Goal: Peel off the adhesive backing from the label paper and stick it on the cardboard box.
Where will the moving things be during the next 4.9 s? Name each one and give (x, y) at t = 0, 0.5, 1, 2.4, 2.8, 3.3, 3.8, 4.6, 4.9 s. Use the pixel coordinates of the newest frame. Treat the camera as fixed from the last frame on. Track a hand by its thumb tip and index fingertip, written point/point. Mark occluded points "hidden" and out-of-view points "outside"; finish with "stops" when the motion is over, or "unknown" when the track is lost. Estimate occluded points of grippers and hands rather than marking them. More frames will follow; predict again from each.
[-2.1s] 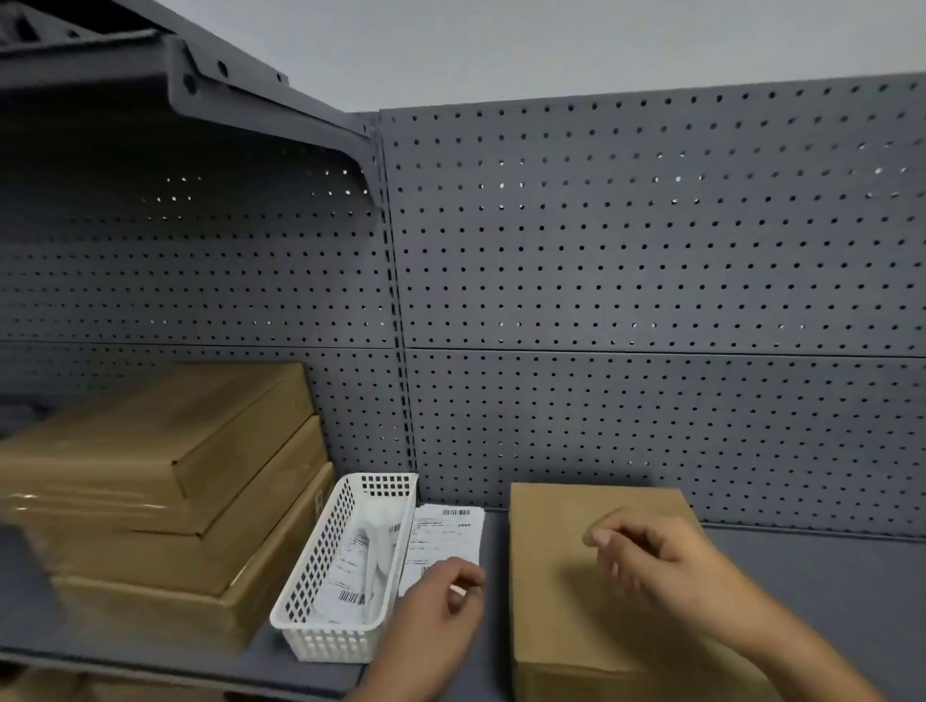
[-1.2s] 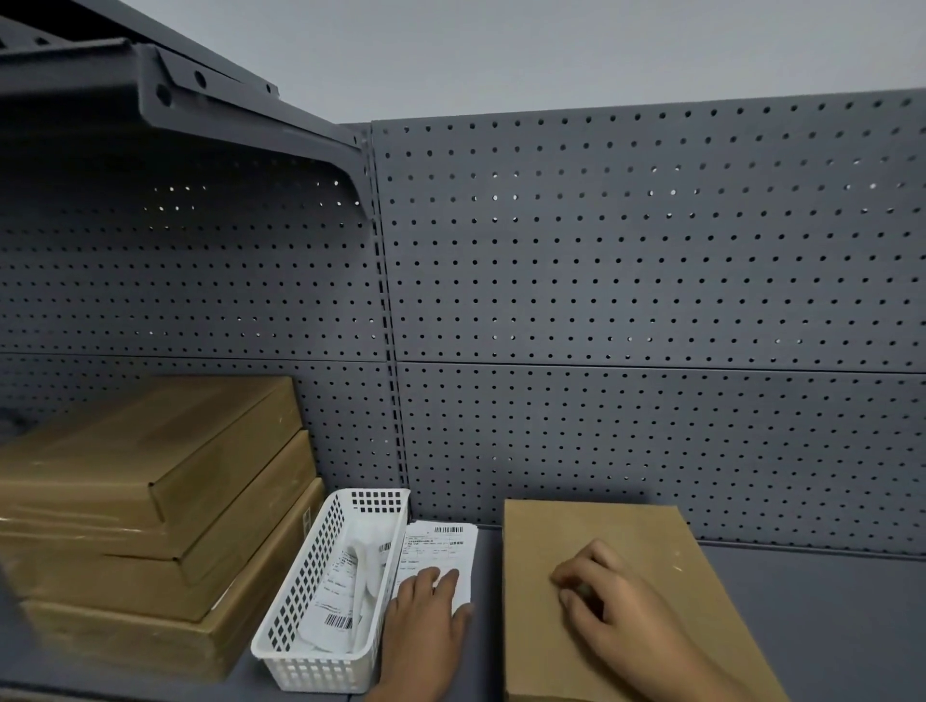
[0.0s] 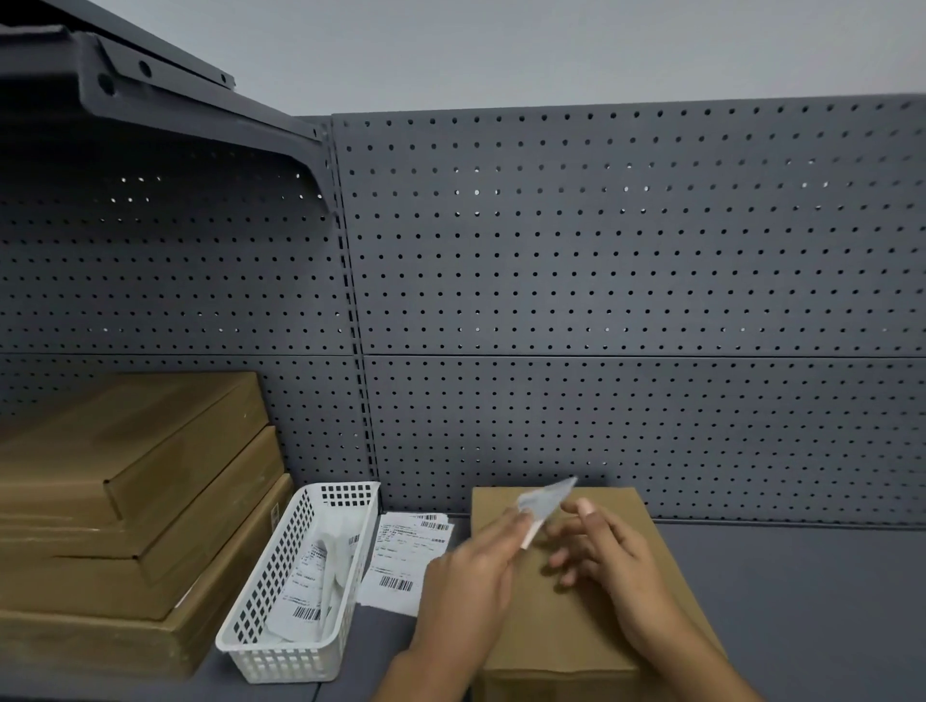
white shipping label: (543, 507) (542, 515) (546, 510) (541, 523) (540, 519) (594, 524) (619, 494) (625, 483) (627, 477)
left hand: (510, 565)/(533, 512) (517, 534)/(525, 509) (522, 536)/(519, 509) (581, 563)/(582, 522) (584, 565)/(586, 519) (598, 552)/(596, 500) (610, 538)/(619, 489) (611, 537)/(608, 479) (607, 531)/(610, 479)
right hand: (583, 508)/(557, 514) (583, 525)/(582, 499) (583, 554)/(581, 497) (598, 542)/(578, 522) (597, 541)/(578, 519) (616, 529)/(594, 501) (648, 511)/(612, 480) (639, 514)/(624, 484) (630, 513)/(626, 521)

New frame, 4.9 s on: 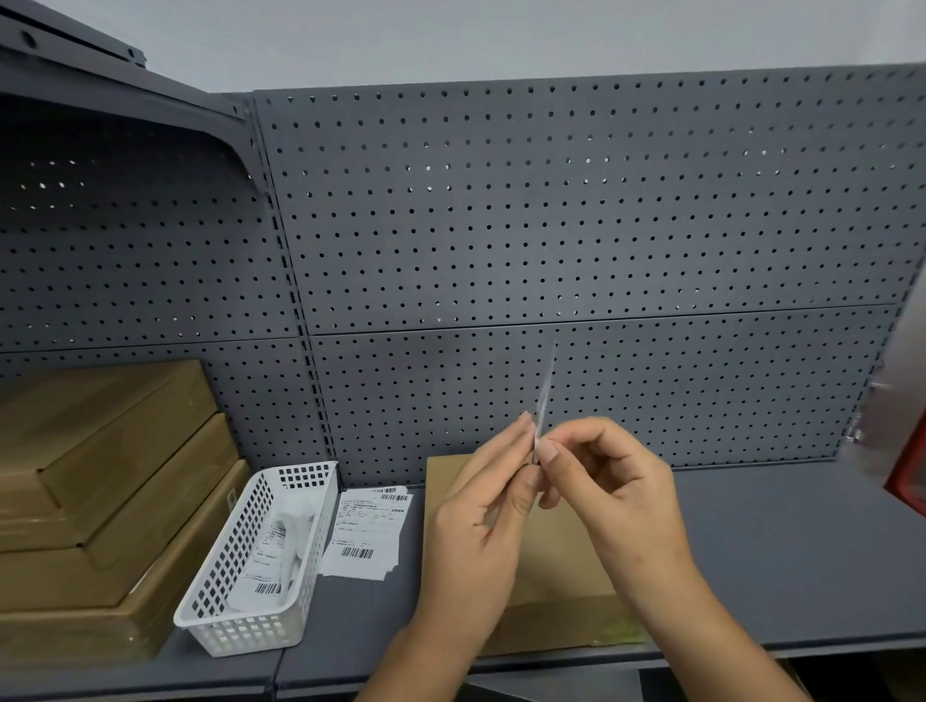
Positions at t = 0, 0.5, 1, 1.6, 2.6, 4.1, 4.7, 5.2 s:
white shipping label: (543, 420) (559, 444) (550, 450) (559, 495) (560, 437) (524, 450) (512, 444) (499, 487)
translucent label backing sheet: hidden hidden (515, 453) (516, 474) (445, 455) (279, 562) (271, 552) (271, 552)
left hand: (527, 469)/(530, 424) (501, 451)/(517, 454) (490, 448)/(501, 453) (517, 440)/(519, 440) (410, 455)/(403, 454) (284, 542)/(284, 561) (426, 439)/(453, 448) (474, 470)/(466, 441)
right hand: (544, 451)/(541, 457) (543, 461)/(543, 470) (563, 462)/(562, 473) (533, 459)/(535, 460) (593, 433)/(599, 451) (561, 454)/(550, 434) (549, 458)/(532, 446) (581, 526)/(534, 507)

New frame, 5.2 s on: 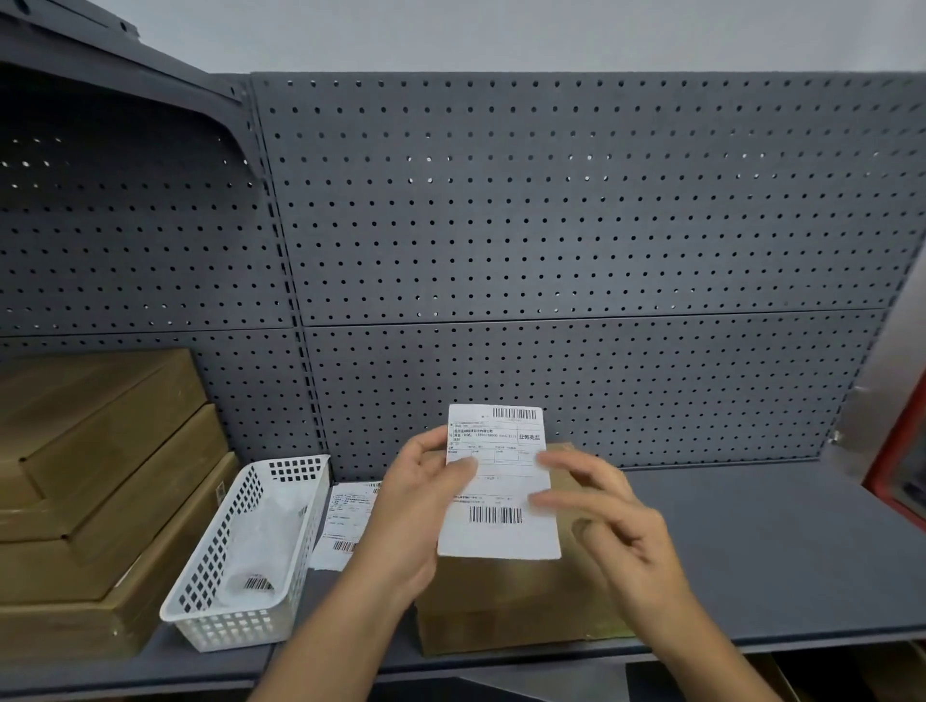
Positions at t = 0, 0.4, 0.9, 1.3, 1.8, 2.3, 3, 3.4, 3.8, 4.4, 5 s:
white shipping label: (498, 482) (511, 488) (521, 473) (523, 461) (508, 491) (511, 497) (508, 499) (511, 501) (510, 503) (508, 509) (505, 511)
left hand: (472, 464)/(464, 436) (480, 472)/(471, 422) (498, 488)/(499, 432) (492, 477)/(499, 438) (500, 532)/(491, 475) (500, 548)/(494, 486) (496, 534)/(496, 491) (503, 510)/(496, 476) (499, 517)/(495, 490) (488, 482)/(490, 474) (494, 462)/(469, 438)
right hand: (579, 521)/(533, 502) (551, 488)/(566, 420) (559, 476)/(550, 441) (545, 498)/(555, 431) (529, 527)/(531, 453) (531, 546)/(534, 465) (517, 531)/(537, 443) (516, 510)/(536, 435) (520, 510)/(536, 430) (518, 478)/(535, 428) (511, 458)/(536, 466)

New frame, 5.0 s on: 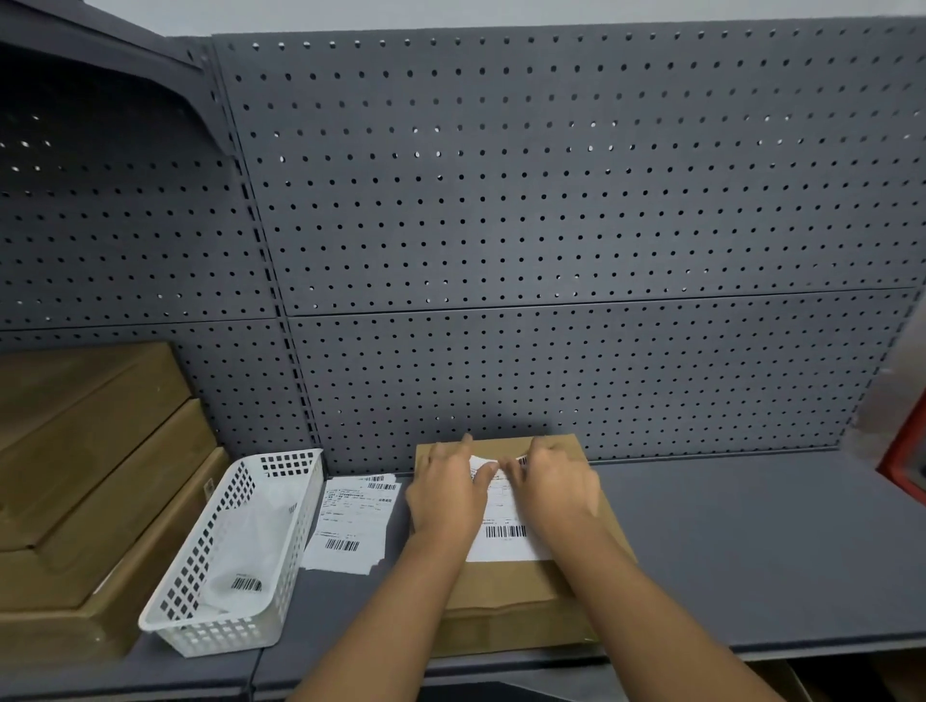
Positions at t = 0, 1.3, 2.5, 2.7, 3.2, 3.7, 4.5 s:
left hand: (491, 457)/(465, 431) (491, 451)/(461, 448) (489, 500)/(504, 484) (497, 518)/(507, 491) (497, 527)/(509, 497) (489, 558)/(507, 539) (453, 549)/(441, 514)
right hand: (509, 453)/(536, 460) (504, 450)/(540, 451) (521, 495)/(507, 490) (525, 510)/(513, 518) (550, 521)/(509, 508) (545, 550)/(513, 545) (589, 527)/(575, 511)

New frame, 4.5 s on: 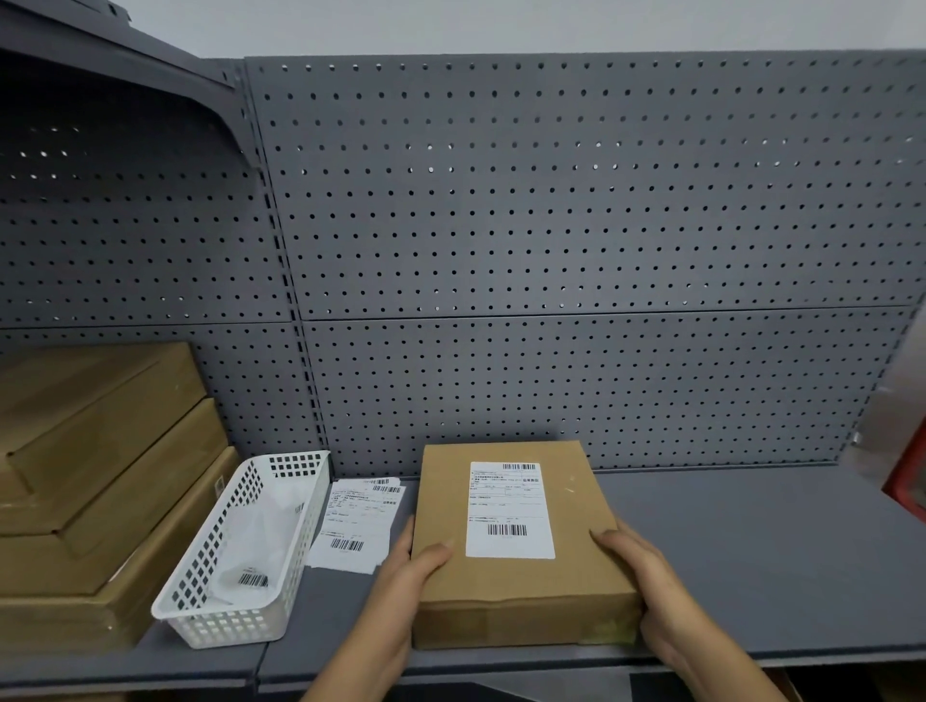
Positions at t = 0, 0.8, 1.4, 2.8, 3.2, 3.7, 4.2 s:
white shipping label: (509, 508) (530, 494) (714, 468) (824, 483) (824, 482) (838, 479) (838, 479)
brown cardboard box: (517, 538) (532, 524) (693, 501) (771, 519) (767, 518) (753, 495) (753, 495)
left hand: (456, 549)/(445, 515) (473, 536)/(468, 502) (657, 507)/(645, 472) (795, 506)/(713, 486) (765, 491)/(719, 487) (712, 492)/(674, 466) (526, 494)/(498, 470)
right hand: (589, 531)/(576, 516) (619, 529)/(602, 513) (819, 507)/(798, 508) outside/(922, 495) outside (838, 493)/(825, 462) (657, 479)/(643, 450)

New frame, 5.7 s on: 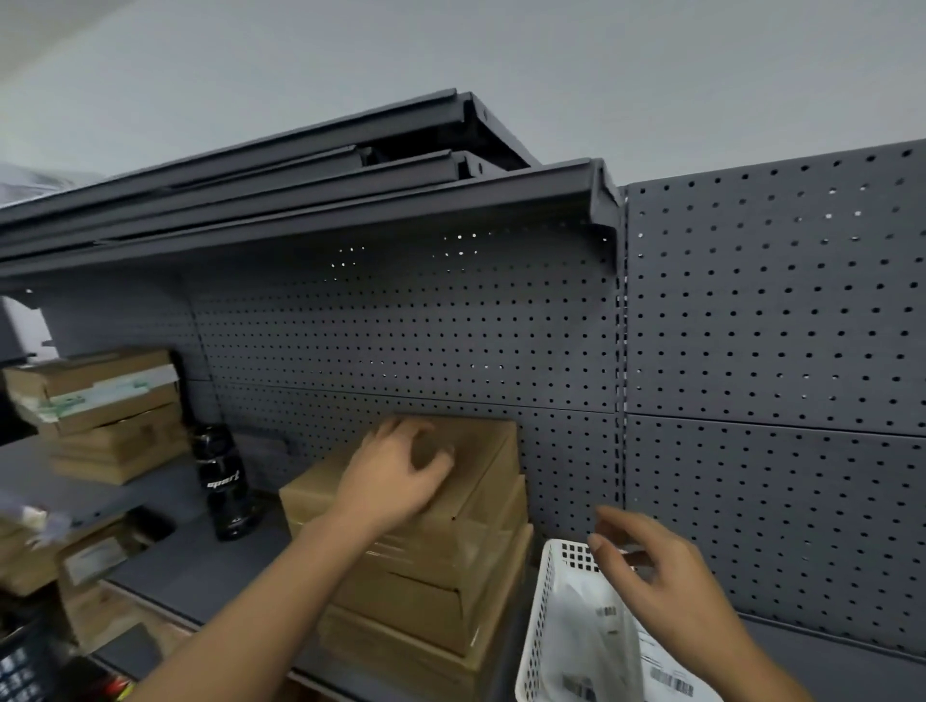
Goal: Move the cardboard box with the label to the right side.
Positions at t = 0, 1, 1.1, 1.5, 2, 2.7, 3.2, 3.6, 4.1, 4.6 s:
brown cardboard box with clear tape: (420, 492) (413, 495) (416, 492) (475, 479) (683, 546) outside outside outside outside outside
left hand: (453, 448)/(435, 430) (346, 456)/(342, 473) (350, 455)/(348, 472) (399, 452)/(399, 466) (595, 511)/(598, 516) (867, 684)/(866, 676) outside outside (844, 698)/outside outside/(685, 648)
right hand: (593, 537)/(589, 510) (445, 471)/(495, 442) (455, 476)/(499, 438) (551, 487)/(585, 439) (841, 573)/(838, 505) outside outside outside outside outside

